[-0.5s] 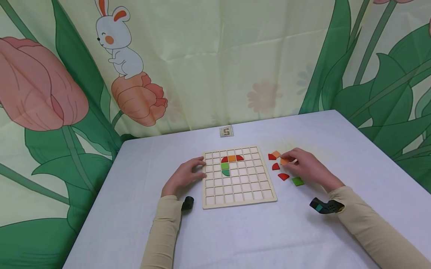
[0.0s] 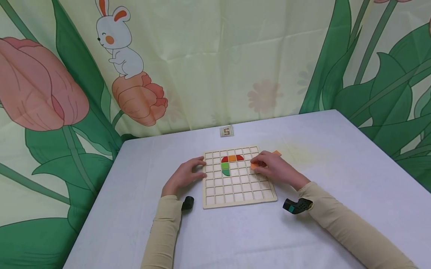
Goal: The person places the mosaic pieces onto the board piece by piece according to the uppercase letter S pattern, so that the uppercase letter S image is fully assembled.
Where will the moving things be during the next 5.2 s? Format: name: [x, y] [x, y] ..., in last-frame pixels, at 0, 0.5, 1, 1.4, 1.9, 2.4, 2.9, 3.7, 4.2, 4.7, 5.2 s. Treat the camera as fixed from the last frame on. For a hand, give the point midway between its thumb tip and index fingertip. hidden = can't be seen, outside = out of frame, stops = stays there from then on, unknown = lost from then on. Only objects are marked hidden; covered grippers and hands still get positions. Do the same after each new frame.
orange square tile: [255, 166] [239, 170] [234, 172] stops
right hand: [255, 167] [239, 172] [235, 173] [236, 173] [236, 173] [259, 161] [285, 153] [279, 166] stops

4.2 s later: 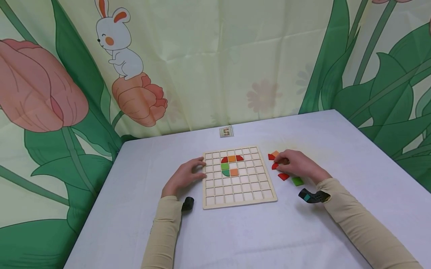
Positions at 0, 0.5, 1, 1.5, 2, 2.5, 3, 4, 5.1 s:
red quarter-circle tile: [275, 167] [276, 166] [275, 166] [274, 164] [261, 164] [247, 171] [242, 171] stops
right hand: [279, 166] [279, 167] [279, 167] [277, 166] [263, 166] [248, 172] [244, 173] [244, 172] [279, 170]

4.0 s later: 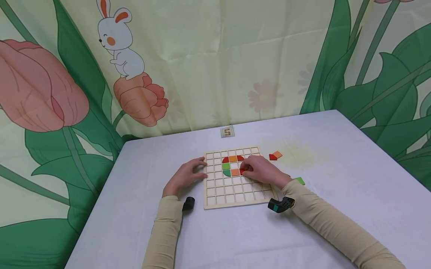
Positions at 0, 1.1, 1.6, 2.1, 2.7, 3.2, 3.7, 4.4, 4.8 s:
green square tile: [300, 181] [300, 181] [300, 181] [299, 178] [298, 179] [289, 170] [263, 175] [248, 178] [246, 179]
right hand: [244, 173] [280, 170] [300, 180] [297, 183] [298, 181] [290, 173] [264, 176] [249, 180] [249, 180]

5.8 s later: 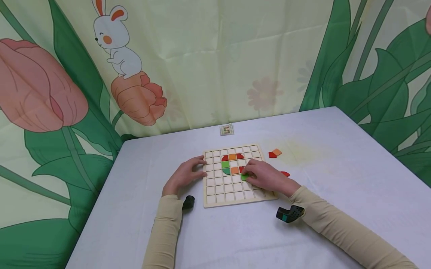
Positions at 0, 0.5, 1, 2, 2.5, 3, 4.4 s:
red quarter-circle tile: [286, 173] [286, 173] [286, 173] [280, 174] [279, 174] [277, 172] [247, 184]
right hand: [246, 179] [265, 169] [290, 174] [283, 177] [282, 177] [278, 174] [248, 188]

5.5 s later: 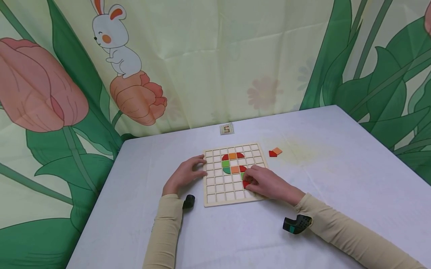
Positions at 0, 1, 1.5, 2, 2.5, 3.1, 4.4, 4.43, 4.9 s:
right hand: [247, 187] [246, 188] [246, 188] [264, 169] [288, 143] [290, 135] [279, 154] [279, 154] [278, 150]

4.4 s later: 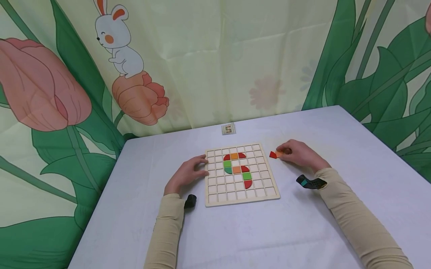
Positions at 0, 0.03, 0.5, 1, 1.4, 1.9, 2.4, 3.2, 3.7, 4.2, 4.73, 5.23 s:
orange square tile: [279, 154] [279, 154] [277, 151] [257, 159] [241, 180] [239, 185] stops
right hand: [281, 154] [281, 154] [279, 151] [258, 161] [242, 182] [240, 188] [240, 188] [257, 162] [278, 152] [275, 155] stops

